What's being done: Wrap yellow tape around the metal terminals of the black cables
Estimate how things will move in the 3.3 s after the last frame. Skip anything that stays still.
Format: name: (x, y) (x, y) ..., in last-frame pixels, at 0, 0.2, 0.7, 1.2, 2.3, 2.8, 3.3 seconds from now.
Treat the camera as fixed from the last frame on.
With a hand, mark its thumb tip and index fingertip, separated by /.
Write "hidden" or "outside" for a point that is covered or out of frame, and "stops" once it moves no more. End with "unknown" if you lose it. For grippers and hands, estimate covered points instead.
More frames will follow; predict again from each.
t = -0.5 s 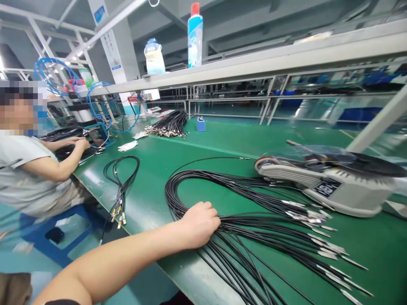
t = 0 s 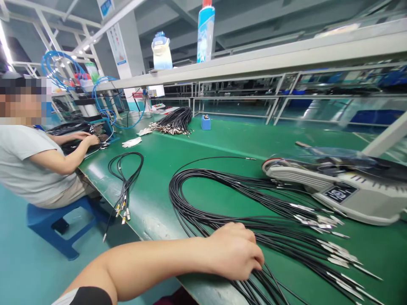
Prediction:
left hand: (260, 265)/(257, 265) (285, 295)/(282, 293) outside outside outside outside (274, 276)/(281, 287)

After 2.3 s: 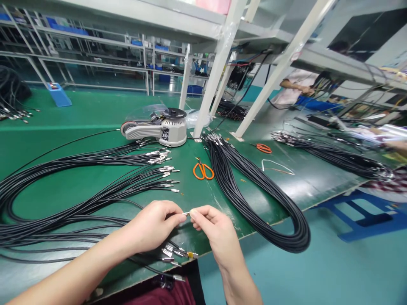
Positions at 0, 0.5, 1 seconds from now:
black cable with metal terminal: (185, 214) (187, 226) (183, 238)
left hand: (186, 214)/(184, 225) (182, 226)/(186, 232) (129, 213)/(138, 214)
right hand: (191, 211)/(191, 218) (192, 223)/(192, 233) (204, 218)/(201, 215)

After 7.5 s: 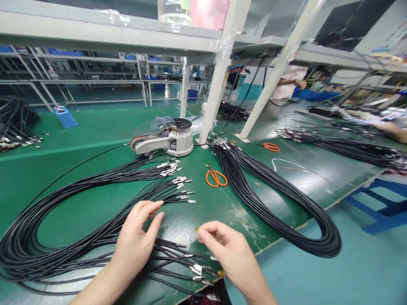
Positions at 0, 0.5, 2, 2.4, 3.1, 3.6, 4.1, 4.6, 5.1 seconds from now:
black cable with metal terminal: (184, 201) (184, 201) (188, 220) (186, 221) (188, 220) (189, 220) (182, 217) stops
piece of yellow tape: (198, 229) (226, 230) (191, 226) (189, 223) (192, 221) (189, 220) (186, 220) stops
left hand: (164, 213)/(167, 205) (172, 198)/(174, 203) (180, 226)/(190, 220) (179, 228)/(192, 226) (179, 230)/(196, 222) (180, 231)/(196, 219) (176, 222)/(183, 222) (175, 225)/(182, 223) (178, 220)/(179, 231)
right hand: (197, 230)/(197, 236) (225, 228)/(221, 231) (191, 226)/(188, 232) (189, 224)/(189, 235) (190, 223)/(189, 234) (190, 223)/(188, 233) (191, 227)/(184, 221) (185, 221)/(183, 227) (186, 223)/(184, 229)

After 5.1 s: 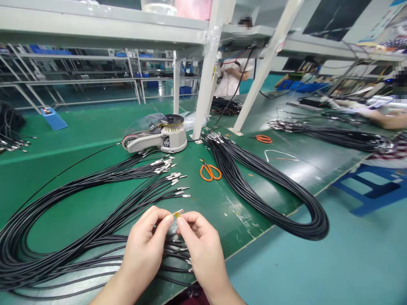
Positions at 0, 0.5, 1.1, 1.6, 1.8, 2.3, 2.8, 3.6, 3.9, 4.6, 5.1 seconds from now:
black cable with metal terminal: (174, 214) (172, 214) (171, 215) (170, 216) (170, 220) (177, 227) (189, 232) (181, 234) (186, 232) (189, 227) (180, 227)
piece of yellow tape: (177, 215) (175, 216) (174, 216) (173, 214) (173, 218) (179, 225) (184, 228) (190, 231) (191, 231) (191, 227) (189, 226)
left hand: (172, 215)/(173, 227) (172, 213)/(171, 225) (173, 212)/(171, 224) (171, 213)/(168, 230) (173, 217)/(169, 234) (178, 225)/(173, 240) (189, 229)/(188, 246) (174, 236)/(178, 228) (187, 234)/(187, 220) (187, 231)/(191, 231) (176, 232)/(179, 225)
right hand: (179, 218)/(177, 224) (176, 218)/(176, 225) (174, 218)/(174, 228) (172, 217)/(173, 223) (174, 219)/(175, 225) (184, 221)/(181, 225) (191, 230)/(193, 239) (194, 226)/(196, 235) (194, 228)/(197, 237) (194, 223)/(196, 233) (194, 222)/(196, 231)

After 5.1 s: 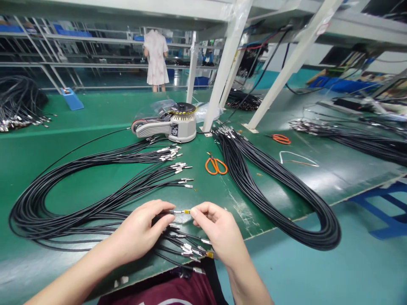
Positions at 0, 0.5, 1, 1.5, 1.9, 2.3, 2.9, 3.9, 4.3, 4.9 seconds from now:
black cable with metal terminal: (178, 212) (183, 214) (184, 215) (188, 218) (192, 225) (197, 239) (197, 239) hidden hidden hidden
piece of yellow tape: hidden hidden hidden hidden hidden hidden hidden hidden (189, 115) (188, 145)
left hand: (174, 216)/(178, 210) (181, 212)/(181, 224) (183, 214)/(181, 227) (188, 217)/(186, 228) (187, 217)/(187, 228) (178, 177)/(179, 181) (185, 182)/(189, 186) unknown
right hand: (192, 209)/(193, 218) (192, 210)/(192, 219) (193, 212)/(194, 222) (193, 216)/(195, 227) (195, 224)/(198, 235) (202, 183)/(199, 190) (195, 174)/(195, 182) (188, 112)/(188, 115) (191, 111)/(189, 113) (186, 187)/(184, 193)

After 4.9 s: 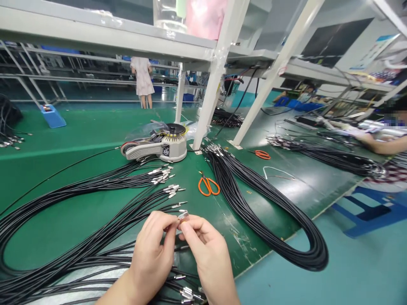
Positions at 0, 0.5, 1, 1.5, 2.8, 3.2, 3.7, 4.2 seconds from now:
black cable with metal terminal: (180, 217) (180, 218) (180, 218) (183, 215) (179, 220) (180, 220) (181, 222) (181, 243)
piece of yellow tape: (181, 170) (182, 221) (182, 218) hidden (183, 221) (182, 221) (183, 223) (184, 241)
left hand: (174, 223)/(182, 223) (173, 226)/(184, 229) (174, 226)/(186, 224) (172, 227)/(188, 217) (176, 221)/(180, 226) (181, 220)/(178, 229) (185, 223)/(178, 235) (187, 243)/(180, 256)
right hand: (181, 221)/(180, 227) (181, 221)/(179, 227) (181, 220)/(179, 227) (180, 218)/(178, 225) (184, 225)/(182, 230) (185, 225)/(183, 231) (184, 225)/(183, 234) (185, 240)/(188, 243)

